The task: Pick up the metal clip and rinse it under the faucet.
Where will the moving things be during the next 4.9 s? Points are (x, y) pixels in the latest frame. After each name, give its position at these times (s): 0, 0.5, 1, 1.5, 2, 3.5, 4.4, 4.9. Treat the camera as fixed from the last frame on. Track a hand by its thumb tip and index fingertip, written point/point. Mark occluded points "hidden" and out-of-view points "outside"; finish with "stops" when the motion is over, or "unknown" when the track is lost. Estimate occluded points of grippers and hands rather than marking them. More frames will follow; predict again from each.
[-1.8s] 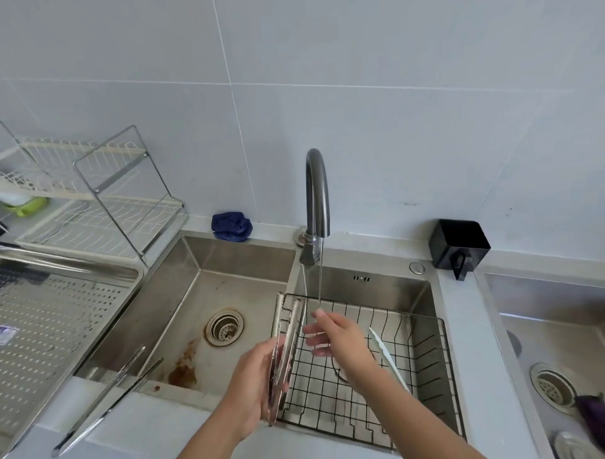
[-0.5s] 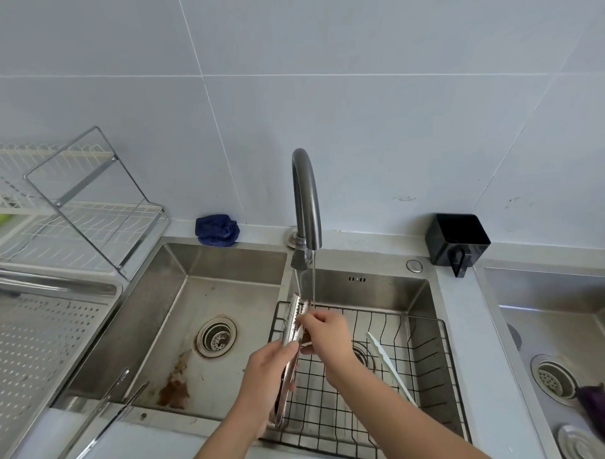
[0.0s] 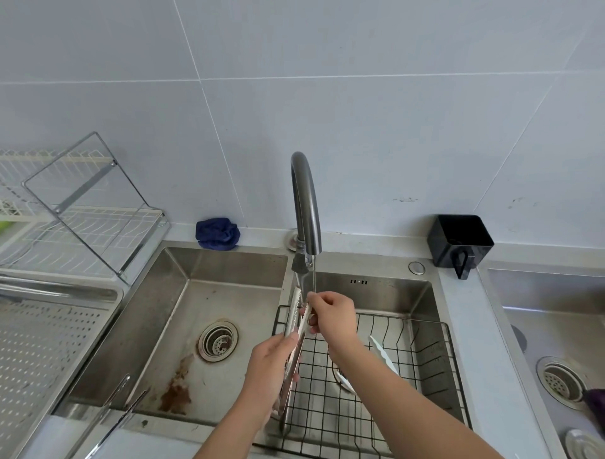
stainless steel tongs: (292, 348) (292, 339) (288, 336) (290, 327) (288, 332) (275, 319) (267, 311) (268, 316)
left hand: (296, 332)/(308, 343) (293, 325)/(307, 333) (294, 340)/(299, 339) (291, 328)/(301, 321) (285, 321)/(297, 333) (276, 323)/(277, 338) (263, 315)/(267, 308) (258, 327)/(266, 310)
right hand: (311, 300)/(306, 311) (308, 300)/(305, 304) (313, 301)/(307, 299) (305, 291)/(303, 298) (305, 278)/(296, 286) (309, 284)/(297, 283) (305, 291)/(297, 290) (313, 285)/(301, 290)

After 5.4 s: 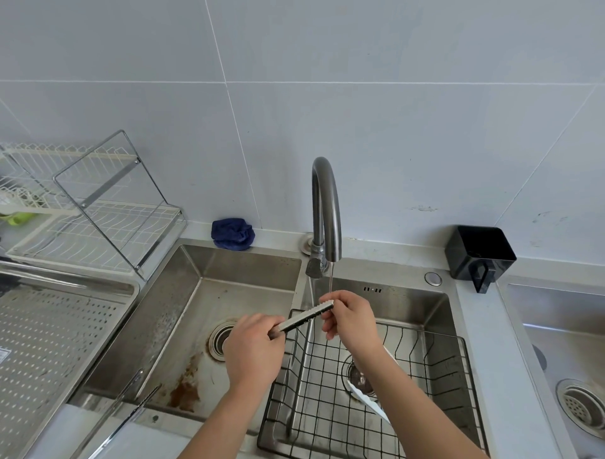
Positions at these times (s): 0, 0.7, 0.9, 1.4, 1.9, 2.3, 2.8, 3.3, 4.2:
stainless steel tongs: (285, 326) (295, 321) (293, 320) (289, 323) (315, 313) (333, 308) (298, 326) (298, 325) (289, 317)
left hand: (274, 334)/(286, 322) (295, 327)/(296, 330) (296, 320)/(298, 318) (291, 329)/(280, 350) (320, 299)/(324, 312) (330, 294)/(338, 308) (297, 337)/(307, 335) (295, 334)/(303, 333) (281, 328)/(277, 343)
right hand: (334, 306)/(319, 305) (322, 281)/(320, 292) (323, 282)/(312, 279) (327, 287)/(318, 297) (324, 274)/(326, 288) (342, 275)/(341, 289) (332, 296)/(327, 292) (324, 296)/(316, 302) (317, 299)/(309, 298)

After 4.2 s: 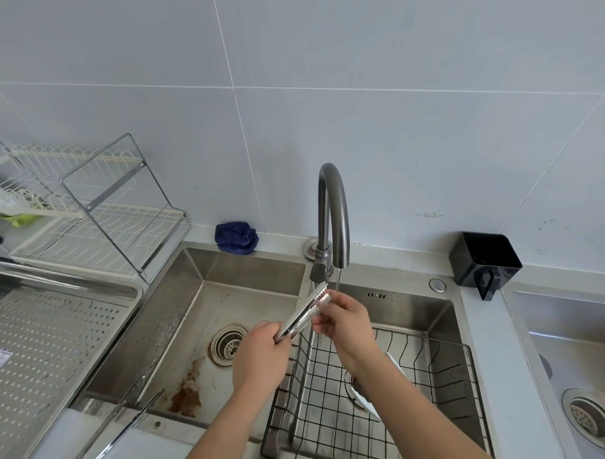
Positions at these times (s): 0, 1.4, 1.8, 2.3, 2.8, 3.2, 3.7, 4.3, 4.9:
stainless steel tongs: (294, 323) (300, 328) (304, 336) (319, 336) (321, 323) (330, 320) (327, 333) (347, 337) (337, 344)
left hand: (286, 334)/(282, 349) (303, 322)/(289, 346) (309, 333)/(311, 340) (330, 328)/(331, 333) (316, 305)/(330, 319) (322, 305)/(340, 327) (321, 300)/(341, 323) (338, 291)/(339, 275) (329, 285)/(335, 297)
right hand: (323, 305)/(315, 304) (332, 294)/(321, 297) (331, 286)/(314, 293) (331, 285)/(323, 304) (327, 290)/(330, 299) (330, 287)/(326, 287) (342, 303)/(341, 301) (341, 312)/(349, 330) (332, 320)/(328, 313)

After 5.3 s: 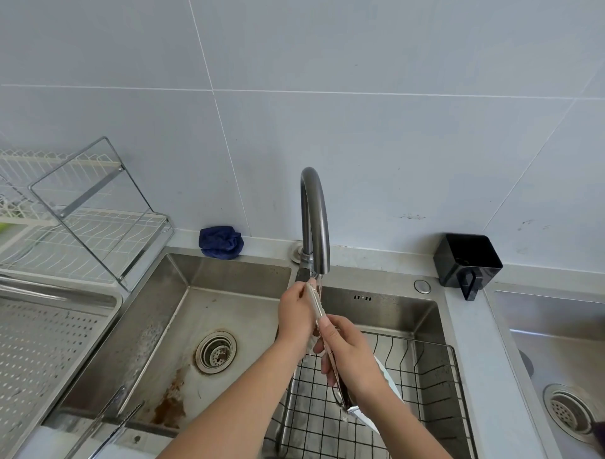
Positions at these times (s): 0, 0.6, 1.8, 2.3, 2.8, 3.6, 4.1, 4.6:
stainless steel tongs: (328, 345) (339, 357) (288, 299) (293, 302) (326, 347) (318, 311) (291, 285) (386, 391)
left hand: (312, 287)/(319, 300) (321, 309)/(333, 311) (286, 270)/(288, 262) (281, 270)/(285, 261) (306, 300)/(305, 295) (318, 282)/(321, 279) (305, 385)/(299, 347) (294, 406)/(300, 373)
right hand: (321, 318)/(316, 319) (325, 337)/(330, 327) (300, 289)/(304, 319) (310, 304)/(302, 318) (335, 347)/(323, 347) (319, 348)/(322, 330) (295, 313)/(294, 287) (370, 419)/(380, 375)

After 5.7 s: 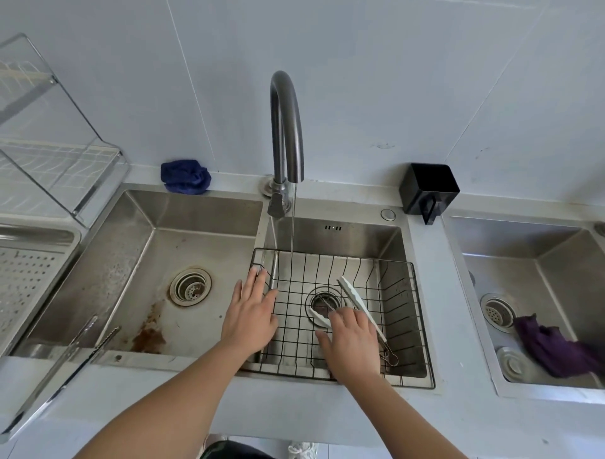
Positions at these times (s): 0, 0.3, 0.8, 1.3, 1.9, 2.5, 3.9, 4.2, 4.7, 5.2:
stainless steel tongs: (61, 378) (61, 378) (61, 378) (70, 360) (153, 325) (259, 315) (266, 263) (266, 258) (268, 262) (274, 254)
left hand: (272, 314)/(275, 290) (243, 318)/(244, 292) (106, 354)/(66, 334) (92, 361)/(66, 356) (177, 313)/(175, 306) (255, 296)/(271, 308) (271, 272)/(273, 274) (272, 268)/(276, 265) (274, 257)/(284, 251) (283, 260)/(287, 246)
right hand: (319, 332)/(330, 320) (297, 330)/(308, 316) (298, 333)/(310, 318) (296, 332)/(308, 317) (296, 330)/(305, 312) (278, 251)/(269, 265) (290, 224)/(283, 235) (292, 215)/(281, 225) (296, 213)/(289, 222) (292, 225)/(287, 225)

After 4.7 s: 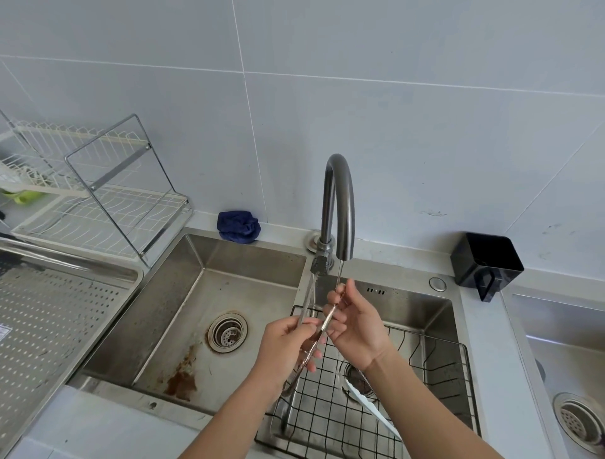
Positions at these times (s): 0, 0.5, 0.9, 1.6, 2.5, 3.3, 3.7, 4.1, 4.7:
stainless steel tongs: (309, 336) (315, 326) (311, 328) (313, 326) (324, 307) (318, 330) (307, 327) (320, 323) (308, 320)
left hand: (315, 325)/(326, 321) (323, 329)/(328, 316) (317, 333)/(324, 321) (323, 313)/(325, 323) (324, 316)/(332, 313) (323, 325)/(327, 326) (317, 326)/(314, 351) (325, 314)/(328, 346) (308, 313)/(322, 320)
right hand: (340, 283)/(333, 292) (335, 292)/(330, 292) (335, 291)/(330, 300) (322, 280)/(323, 299) (333, 275)/(333, 281) (345, 281)/(334, 289) (319, 293)/(314, 280) (343, 286)/(330, 294) (324, 290)/(315, 297)

